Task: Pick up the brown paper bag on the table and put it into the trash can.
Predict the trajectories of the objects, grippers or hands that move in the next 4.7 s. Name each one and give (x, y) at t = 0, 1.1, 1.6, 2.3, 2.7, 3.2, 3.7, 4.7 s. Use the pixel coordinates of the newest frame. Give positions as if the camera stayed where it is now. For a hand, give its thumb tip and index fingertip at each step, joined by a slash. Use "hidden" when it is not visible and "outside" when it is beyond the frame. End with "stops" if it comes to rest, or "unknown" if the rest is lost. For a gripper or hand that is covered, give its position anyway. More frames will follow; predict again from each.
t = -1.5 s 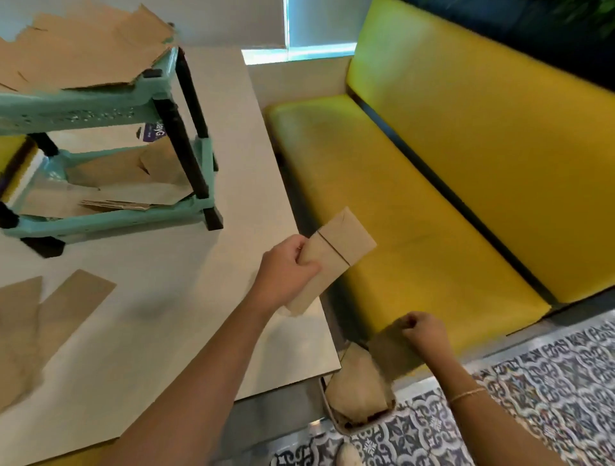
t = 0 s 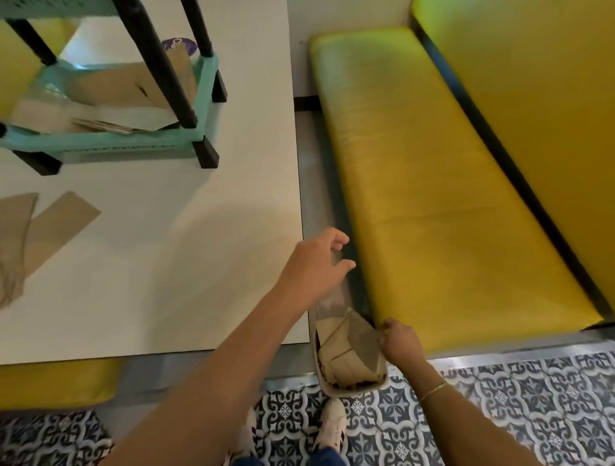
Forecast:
brown paper bag: (12, 245) outside outside outside (106, 248) (102, 241) (224, 230) (369, 338)
brown paper bag: hidden hidden hidden outside (23, 257) (59, 248) (196, 201) (337, 359)
left hand: (354, 255)/(347, 233) (8, 260)/outside (2, 286)/outside outside outside outside (180, 241)/(179, 217) (324, 245)/(323, 227)
right hand: (384, 334)/(382, 329) (121, 225)/(122, 229) (48, 242)/(51, 242) outside/(24, 223) (104, 228)/(94, 219) (94, 221)/(86, 214) (228, 224)/(240, 208) (383, 322)/(377, 316)

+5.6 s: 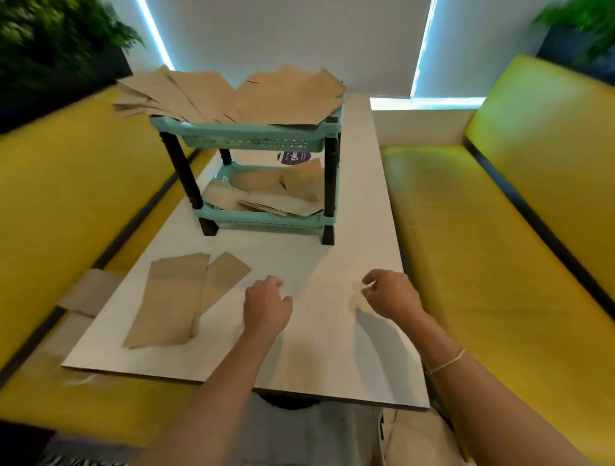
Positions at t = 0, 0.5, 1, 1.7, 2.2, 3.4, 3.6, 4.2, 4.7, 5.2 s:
brown paper bag: (168, 300) (184, 297) (195, 300) (280, 295) (337, 302) (455, 432) (424, 453) stops
brown paper bag: hidden hidden hidden (225, 309) (242, 296) (433, 445) hidden hidden hidden hidden
brown paper bag: (220, 279) (220, 279) (220, 279) (220, 279) (220, 279) (220, 279) (220, 279) (251, 290) (305, 324) (450, 344)
left hand: (287, 294)/(277, 280) (186, 307)/(142, 304) (185, 307)/(148, 305) (217, 274)/(202, 272) (231, 278)/(222, 267) (425, 304)/(421, 293) (402, 300)/(399, 289) (278, 293)/(238, 279) (323, 308)/(304, 306) (471, 333)/(455, 300)
right hand: (364, 283)/(363, 275) (288, 285)/(288, 278) (265, 284)/(264, 274) (291, 259)/(289, 260) (361, 267)/(349, 269) (494, 399)/(477, 386) (483, 392)/(472, 377) (410, 300)/(404, 290) (389, 304)/(390, 288) (488, 334)/(498, 338)

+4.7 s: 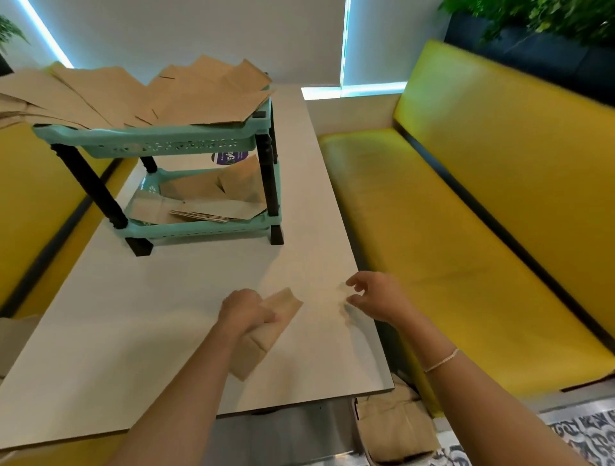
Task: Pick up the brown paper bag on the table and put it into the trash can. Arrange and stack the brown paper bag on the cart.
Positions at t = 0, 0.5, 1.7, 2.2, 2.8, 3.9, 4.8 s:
brown paper bag: (265, 332) (408, 321) (412, 416) hidden hidden hidden hidden
stack of brown paper bags: (209, 102) (209, 102) (209, 102) (209, 102) (209, 102) (192, 48) (163, 83)
brown paper bag: hidden hidden hidden hidden hidden (165, 101) (224, 106)
left hand: (281, 312)/(261, 314) (422, 308)/(405, 280) (352, 282)/(345, 273) (279, 235)/(279, 226) (135, 125)/(137, 114) (134, 21)/(127, 34) (132, 64)/(124, 65)
right hand: (345, 295)/(344, 279) (436, 305)/(445, 308) (403, 336)/(397, 334) (341, 227)/(337, 225) (231, 134)/(223, 85) (237, 35)/(218, 25) (238, 83)/(256, 66)

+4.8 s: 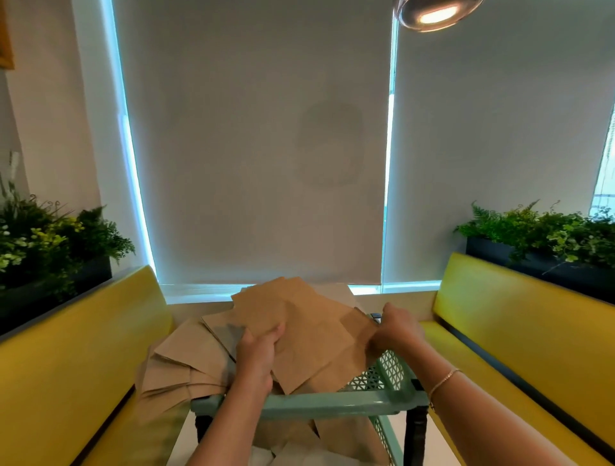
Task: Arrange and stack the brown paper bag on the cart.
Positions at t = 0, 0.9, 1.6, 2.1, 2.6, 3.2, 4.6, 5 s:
stack of brown paper bags: (293, 329) (284, 331) (295, 335) (303, 336) (291, 333) (280, 339) (283, 358) (276, 363)
brown paper bag: (348, 351) (329, 291) (305, 323) (310, 333) (297, 333) (284, 339) hidden hidden
brown paper bag: hidden hidden hidden hidden (327, 313) (325, 326) (297, 323) (299, 326)
left hand: (284, 322)/(271, 320) (279, 323)/(245, 312) (290, 327)/(271, 309) (293, 328)/(285, 316) (278, 322)/(263, 319) (267, 324)/(252, 316) (257, 320)/(248, 308) (274, 319)/(277, 320)
right hand: (371, 335)/(383, 317) (368, 277)/(365, 272) (336, 354)/(341, 351) (322, 338)/(333, 313) (334, 305)/(335, 314) (326, 322)/(344, 297) (326, 359)/(326, 361) (311, 367)/(308, 366)

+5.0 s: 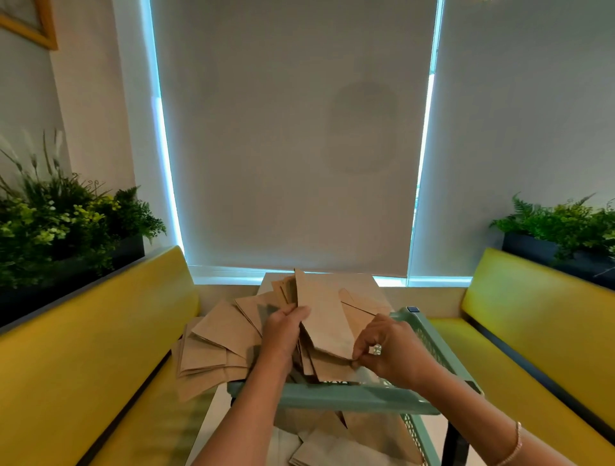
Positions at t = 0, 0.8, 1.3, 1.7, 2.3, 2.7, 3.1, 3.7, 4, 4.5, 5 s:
stack of brown paper bags: (309, 351) (326, 330) (330, 322) (330, 325) (352, 325) (358, 313) (365, 313) (413, 320) (409, 325) stops
brown paper bag: (336, 315) (336, 318) (335, 318) (337, 325) (366, 328) (374, 318) (375, 318) hidden hidden hidden hidden
left hand: (310, 306)/(312, 308) (317, 307)/(315, 305) (301, 300)/(309, 301) (312, 306)/(309, 305) (329, 308)/(324, 301) (322, 294)/(301, 264) (339, 290)/(326, 278) (339, 329)/(307, 300) (345, 345)/(310, 312) (369, 324)/(338, 295) (359, 318)/(340, 310)
right hand: (349, 358)/(346, 357) (353, 309)/(364, 300) (358, 317)/(361, 311) (358, 308)/(362, 310) (367, 304)/(375, 305) (378, 299)/(381, 299) (376, 300)/(382, 294) (419, 309)/(427, 301) stops

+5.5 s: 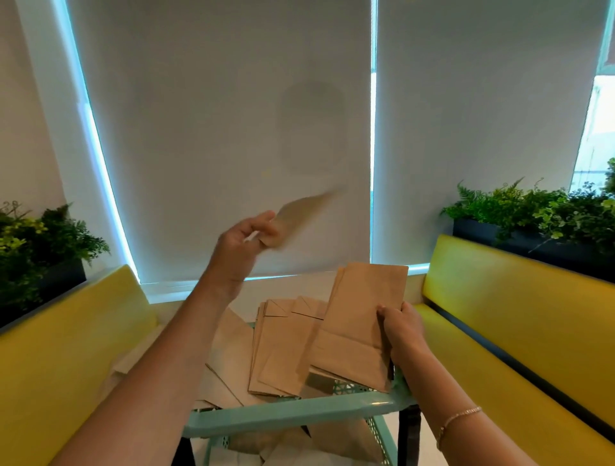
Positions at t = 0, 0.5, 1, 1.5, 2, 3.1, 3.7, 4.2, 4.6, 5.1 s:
brown paper bag: (300, 215) (351, 326) (351, 329) (353, 327) (354, 326) hidden hidden hidden hidden hidden
brown paper bag: (292, 346) (292, 346) (299, 345) (311, 342) (319, 242) (345, 309) (348, 310) (346, 311) hidden hidden
brown paper bag: (267, 346) (267, 346) (267, 346) (267, 346) (267, 346) (283, 347) (286, 347) (258, 293) (343, 311) (346, 311)
left hand: (278, 242)/(280, 231) (310, 313)/(340, 315) (305, 315)/(292, 290) (310, 338)/(299, 322) (290, 260)/(294, 248) (298, 324)/(266, 307) (296, 322)/(269, 317) (257, 259)/(246, 254) (299, 311)/(314, 315) (325, 297)/(325, 302)
right hand: (379, 306)/(379, 301) (382, 289)/(371, 298) (361, 315)/(370, 301) (363, 313)/(373, 303) (372, 306)/(372, 304) (359, 313)/(372, 302) (359, 313)/(373, 301) (363, 309)/(376, 302) (375, 302)/(374, 302) (355, 309)/(368, 295)

